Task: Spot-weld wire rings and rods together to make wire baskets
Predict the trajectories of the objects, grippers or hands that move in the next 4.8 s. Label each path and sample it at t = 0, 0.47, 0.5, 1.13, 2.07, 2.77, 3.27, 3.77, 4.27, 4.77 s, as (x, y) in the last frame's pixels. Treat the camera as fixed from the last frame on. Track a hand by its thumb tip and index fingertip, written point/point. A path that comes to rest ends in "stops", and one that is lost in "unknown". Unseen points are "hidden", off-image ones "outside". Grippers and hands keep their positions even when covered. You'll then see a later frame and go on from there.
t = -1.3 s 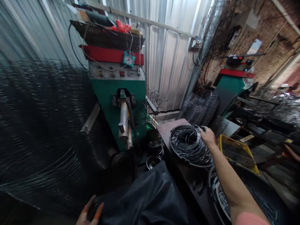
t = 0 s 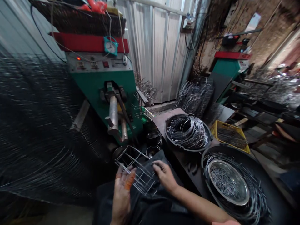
round wire basket: (137, 169) (127, 174) (126, 174) (125, 177) (100, 165) (103, 163) (105, 162) (105, 166) (111, 161) (114, 158)
large wire ring: hidden hidden hidden hidden hidden (188, 125) (194, 119) (181, 127) (138, 139) (130, 143)
left hand: (132, 170)/(123, 163) (126, 179)/(114, 168) (126, 179)/(115, 168) (123, 175)/(121, 172) (87, 172)/(86, 173) unknown
right hand: (154, 164)/(151, 165) (191, 133)/(195, 129) (194, 132)/(198, 129) (193, 120)/(192, 118) (188, 106)/(186, 107) (185, 112)/(185, 113) (191, 108)/(189, 108) (180, 109)/(183, 110) (147, 132)/(148, 133) (141, 135)/(142, 136)

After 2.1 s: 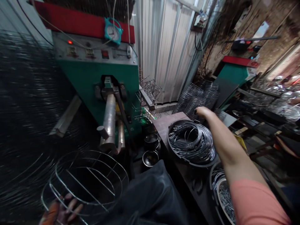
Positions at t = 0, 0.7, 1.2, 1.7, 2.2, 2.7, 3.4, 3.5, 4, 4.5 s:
round wire basket: (87, 186) (91, 186) (94, 186) (93, 195) (102, 184) (106, 178) (107, 176) stops
large wire ring: hidden (193, 135) (203, 130) (194, 143) (139, 152) (128, 155) (127, 152) (128, 152) (127, 151) (128, 153)
right hand: (197, 114)/(195, 114) (192, 120)/(191, 120) (201, 118)/(199, 117) (196, 122)/(197, 123) (151, 145)/(151, 145) (143, 146)/(143, 147) (142, 143)/(143, 144) (142, 143)/(143, 144) (142, 142)/(143, 144) (159, 138)/(158, 133)

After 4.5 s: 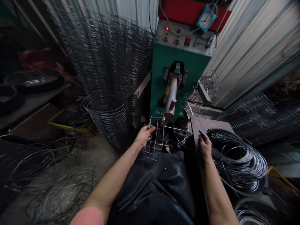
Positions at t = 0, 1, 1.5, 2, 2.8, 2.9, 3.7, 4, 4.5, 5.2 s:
round wire basket: (154, 139) (153, 135) (155, 136) (155, 134) (153, 137) (148, 142) (160, 164) (160, 159) (155, 153) (156, 144)
large wire ring: (172, 133) (171, 138) (169, 133) (168, 130) (168, 136) (167, 146) (178, 165) (180, 157) (169, 144) (167, 139)
left hand: (157, 128)/(154, 128) (155, 126)/(153, 127) (157, 127)/(154, 128) (157, 124)/(154, 125) (154, 130)/(152, 131) (149, 140)/(149, 139) (133, 146)/(141, 145) (156, 157)/(151, 145) (157, 148)/(153, 140) (158, 134)/(153, 132)
right hand: (199, 135)/(198, 131) (189, 140)/(186, 139) (179, 132)/(177, 132) (179, 129)/(176, 130) (180, 136)/(178, 134) (196, 142)/(194, 135) (170, 190)/(165, 190) (168, 162)/(167, 167) (177, 141)/(179, 135) (173, 131)/(173, 132)

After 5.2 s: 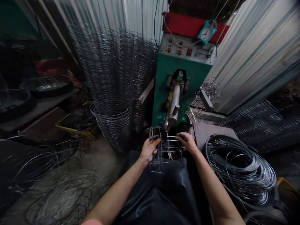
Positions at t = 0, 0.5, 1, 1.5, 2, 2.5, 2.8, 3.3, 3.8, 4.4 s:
round wire basket: (159, 149) (159, 146) (159, 143) (158, 141) (158, 140) (155, 147) (147, 159) (160, 205) (160, 207) (159, 202)
large wire ring: (170, 144) (170, 140) (169, 139) (168, 136) (168, 135) (169, 141) (173, 156) (163, 169) (162, 166) (161, 163)
left hand: (161, 139)/(155, 137) (161, 134)/(155, 134) (161, 134)/(155, 133) (161, 132)/(155, 131) (160, 129)/(155, 129) (155, 137)/(153, 135) (130, 149)/(138, 144) (160, 143)/(167, 132) (159, 139)/(162, 133) (157, 135)/(161, 131)
right hand: (176, 136)/(175, 138) (174, 131)/(174, 133) (177, 137)/(179, 138) (176, 134)/(177, 135) (175, 130)/(177, 133) (177, 142)/(178, 140) (207, 171)/(202, 159) (183, 143)/(180, 140) (178, 142)/(175, 138) (175, 138)/(171, 133)

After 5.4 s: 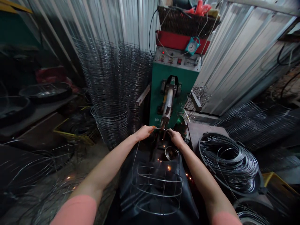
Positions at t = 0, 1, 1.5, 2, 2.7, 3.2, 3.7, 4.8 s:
round wire basket: (158, 189) (154, 190) (156, 190) (142, 193) (143, 162) (144, 156) (143, 153) (143, 147)
large wire ring: (158, 156) (157, 159) (157, 159) (153, 161) (158, 151) (158, 146) (156, 143) (153, 137)
short wire piece: hidden hidden hidden hidden (168, 141) (167, 137) (163, 135) (161, 128)
left hand: (153, 132)/(157, 129) (131, 152)/(132, 154) (133, 182)/(139, 181) (131, 186)/(130, 183) (143, 166)/(139, 165) (143, 156)/(138, 155) (141, 152)/(137, 152) (143, 145)/(137, 145)
right hand: (168, 132)/(166, 132) (235, 199)/(235, 201) unknown

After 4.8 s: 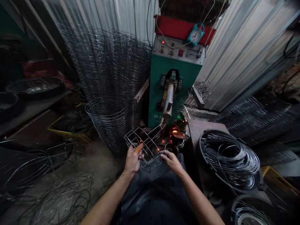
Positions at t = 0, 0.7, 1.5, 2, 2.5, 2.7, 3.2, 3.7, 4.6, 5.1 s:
round wire basket: (143, 148) (147, 158) (137, 169) (150, 171) (148, 167) (145, 168) (144, 162) (147, 154) (145, 149) (146, 149)
large wire ring: (153, 137) (162, 148) (161, 164) (166, 152) (159, 148) (160, 149) (159, 147) (159, 140) (157, 136) (156, 135)
short wire piece: hidden hidden hidden hidden hidden (179, 154) (166, 143) (164, 134) (164, 130) hidden
left hand: (143, 146)/(137, 145) (136, 156)/(138, 148) (134, 192)/(130, 160) (136, 172)/(137, 159) (136, 166)/(136, 159) (134, 169)/(133, 159) (134, 165)/(133, 155) (137, 157)/(135, 149) (138, 149)/(134, 146) (138, 149)/(134, 147)
right hand: (160, 156)/(158, 157) (159, 165)/(155, 167) (229, 195)/(230, 203) outside unknown

